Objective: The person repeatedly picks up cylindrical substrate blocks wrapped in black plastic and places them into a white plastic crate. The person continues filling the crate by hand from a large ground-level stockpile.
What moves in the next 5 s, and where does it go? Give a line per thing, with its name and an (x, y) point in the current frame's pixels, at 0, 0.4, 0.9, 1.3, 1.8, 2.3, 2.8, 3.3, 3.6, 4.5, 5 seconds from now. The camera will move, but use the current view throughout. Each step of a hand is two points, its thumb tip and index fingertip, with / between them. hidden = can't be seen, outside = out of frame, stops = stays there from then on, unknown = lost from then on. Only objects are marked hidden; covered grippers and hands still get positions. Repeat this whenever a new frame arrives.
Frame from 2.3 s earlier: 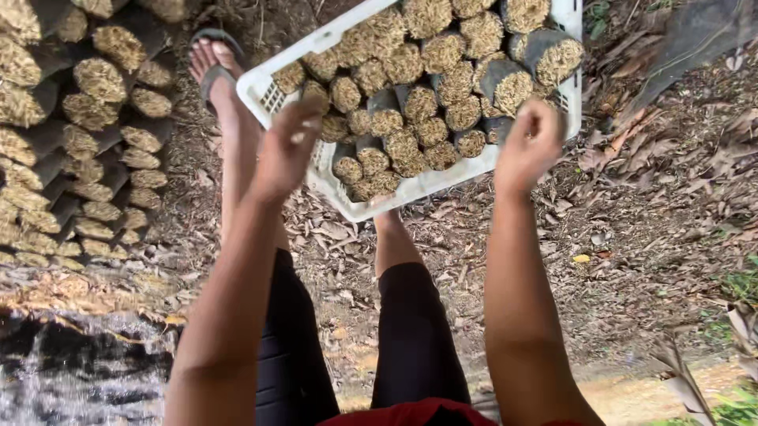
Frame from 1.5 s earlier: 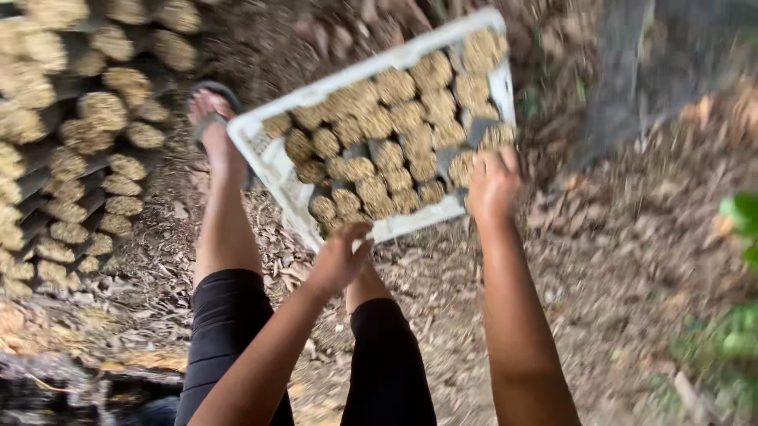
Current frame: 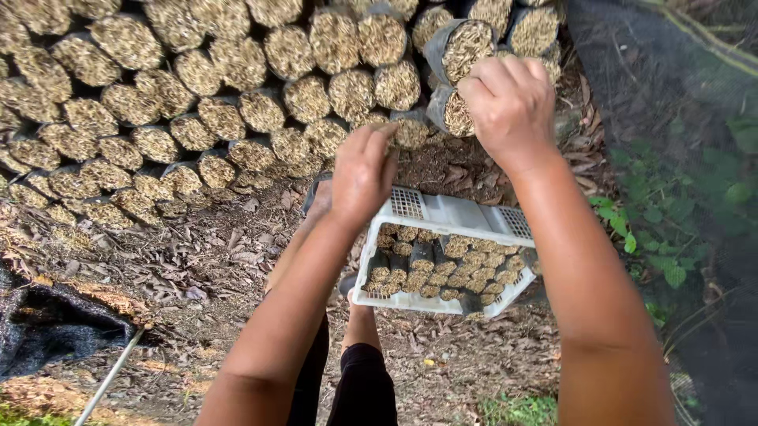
black-wrapped substrate block: (452, 111) outside outside hidden hidden hidden hidden hidden hidden hidden hidden
black-wrapped substrate block: (473, 306) (473, 306) (473, 306) (473, 306) (473, 306) (473, 306) (447, 318) (488, 277) (495, 273) (439, 132) (445, 139)
black-wrapped substrate block: hidden hidden hidden hidden (523, 262) (523, 262) (523, 262) (523, 262) (519, 264) (446, 86) (440, 87)
black-wrapped substrate block: hidden hidden hidden hidden hidden hidden hidden (415, 271) (411, 280) (408, 211) (408, 202)
black-wrapped substrate block: hidden hidden hidden hidden hidden hidden hidden hidden (394, 302) (400, 245) (402, 235)
left hand: (392, 148)/(395, 123) (328, 76)/(310, 34) (352, 48)/(350, 12) (346, 44)/(353, 17) (393, 259)/(398, 249) (395, 257)/(408, 257) (397, 261)/(405, 265) (397, 273)/(401, 272) (387, 292)/(394, 288) (387, 238)/(395, 229) (386, 226)/(395, 217)
right hand: (469, 82)/(467, 90) outside outside unknown

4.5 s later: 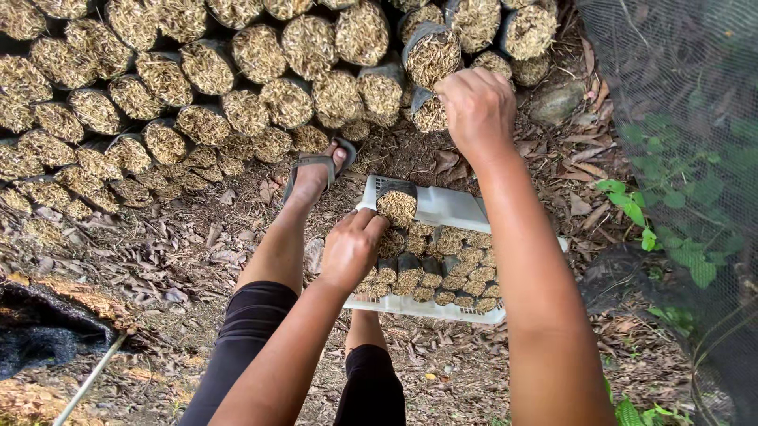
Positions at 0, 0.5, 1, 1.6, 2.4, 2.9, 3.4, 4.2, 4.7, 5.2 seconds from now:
black-wrapped substrate block: (429, 111) (433, 117) (408, 11) (423, 54) hidden hidden hidden hidden hidden hidden
black-wrapped substrate block: (397, 204) (396, 192) (387, 177) (378, 150) outside outside hidden hidden hidden hidden
black-wrapped substrate block: (388, 241) (391, 230) (386, 216) (388, 198) hidden hidden hidden hidden hidden hidden
left hand: (374, 234)/(383, 223) (372, 221)/(381, 210) (371, 209)/(376, 198) (368, 190)/(364, 183) outside outside (331, 157)/(323, 172) (396, 269)/(398, 267) (414, 269)/(419, 263) (412, 272)/(419, 264)
right hand: (443, 87)/(443, 89) (446, 100)/(443, 90) outside (423, 177)/(439, 145) outside outside (424, 148)/(420, 152) (443, 294)/(446, 294) (436, 282)/(436, 282) (447, 305)/(444, 306)

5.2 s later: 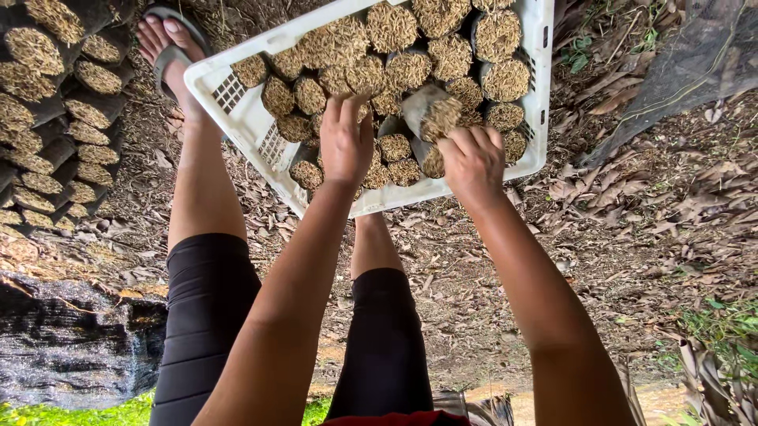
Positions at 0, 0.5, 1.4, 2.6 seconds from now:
black-wrapped substrate block: (434, 114) (506, 180) (528, 164) outside
black-wrapped substrate block: (431, 156) (476, 210) (488, 212) outside
black-wrapped substrate block: (393, 142) (401, 134) (329, 117) (84, 81)
black-wrapped substrate block: hidden hidden (327, 167) (110, 91)
left hand: (367, 116)/(366, 98) (365, 144)/(391, 138) (311, 161)/(314, 144) (111, 116)/(91, 108)
right hand: (449, 143)/(444, 146) (499, 208)/(501, 207) (527, 206)/(527, 204) outside

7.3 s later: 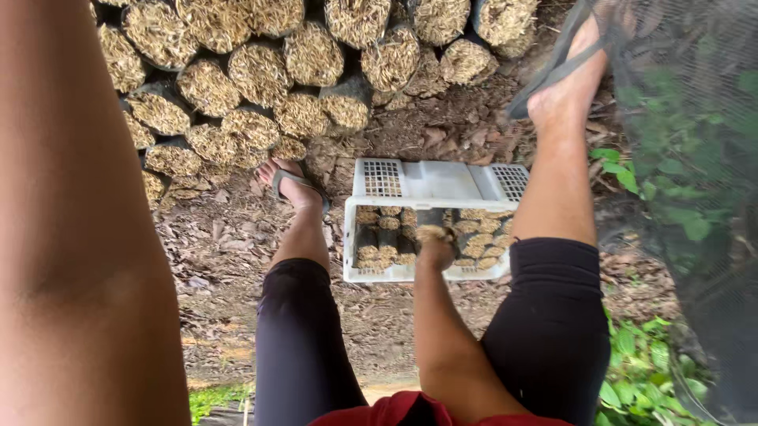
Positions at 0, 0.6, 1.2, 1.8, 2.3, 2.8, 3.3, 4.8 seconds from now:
black-wrapped substrate block: (431, 225) (356, 104) outside outside outside outside hidden hidden
left hand: (251, 17)/outside outside outside outside outside outside (309, 388)/(301, 371) (377, 300)/(385, 298)
right hand: (577, 67)/(583, 64) (378, 130)/(378, 114) outside outside outside unknown

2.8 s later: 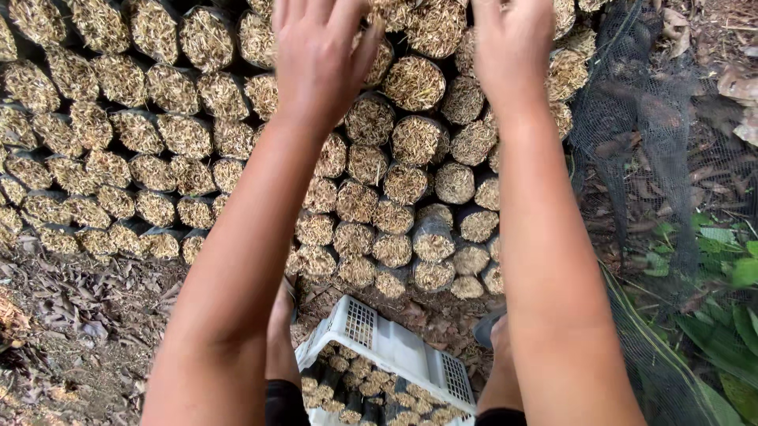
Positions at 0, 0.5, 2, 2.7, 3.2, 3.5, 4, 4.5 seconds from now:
black-wrapped substrate block: hidden hidden (342, 380) (353, 405) (347, 407) outside outside (385, 420)
black-wrapped substrate block: hidden hidden (338, 408) (334, 377) (364, 410) outside (521, 323) (483, 278)
black-wrapped substrate block: hidden hidden (320, 397) (319, 381) (347, 420) outside (491, 356) (466, 317)
left hand: (369, 39)/(351, 38) outside (335, 376)/(342, 376) (338, 417)/(340, 418) (329, 425)/(330, 424) outside outside outside

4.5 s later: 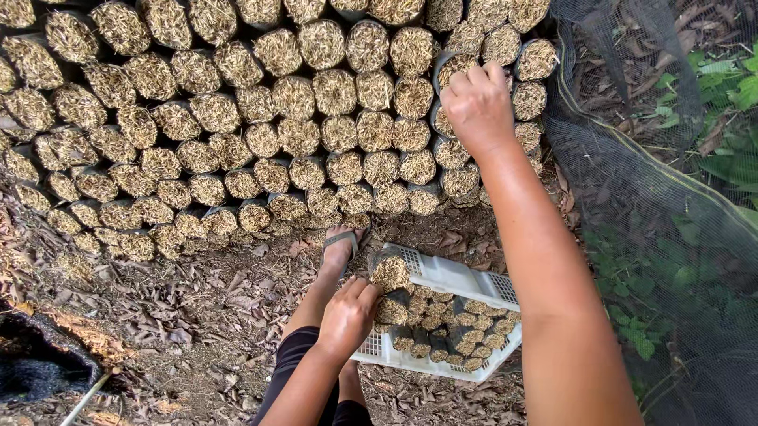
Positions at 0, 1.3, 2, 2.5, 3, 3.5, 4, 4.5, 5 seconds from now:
black-wrapped substrate block: hidden hidden hidden hidden (423, 289) (423, 289) (425, 320) (423, 307) (430, 290)
black-wrapped substrate block: hidden hidden hidden hidden hidden hidden (420, 346) (418, 335) (429, 322)
black-wrapped substrate block: hidden hidden hidden hidden (460, 303) (460, 303) (464, 287) (484, 311) (507, 160)
black-wrapped substrate block: hidden hidden hidden hidden (457, 324) (457, 324) (457, 304) (471, 336) (491, 203)
right hand: (455, 89)/(451, 97) outside unknown

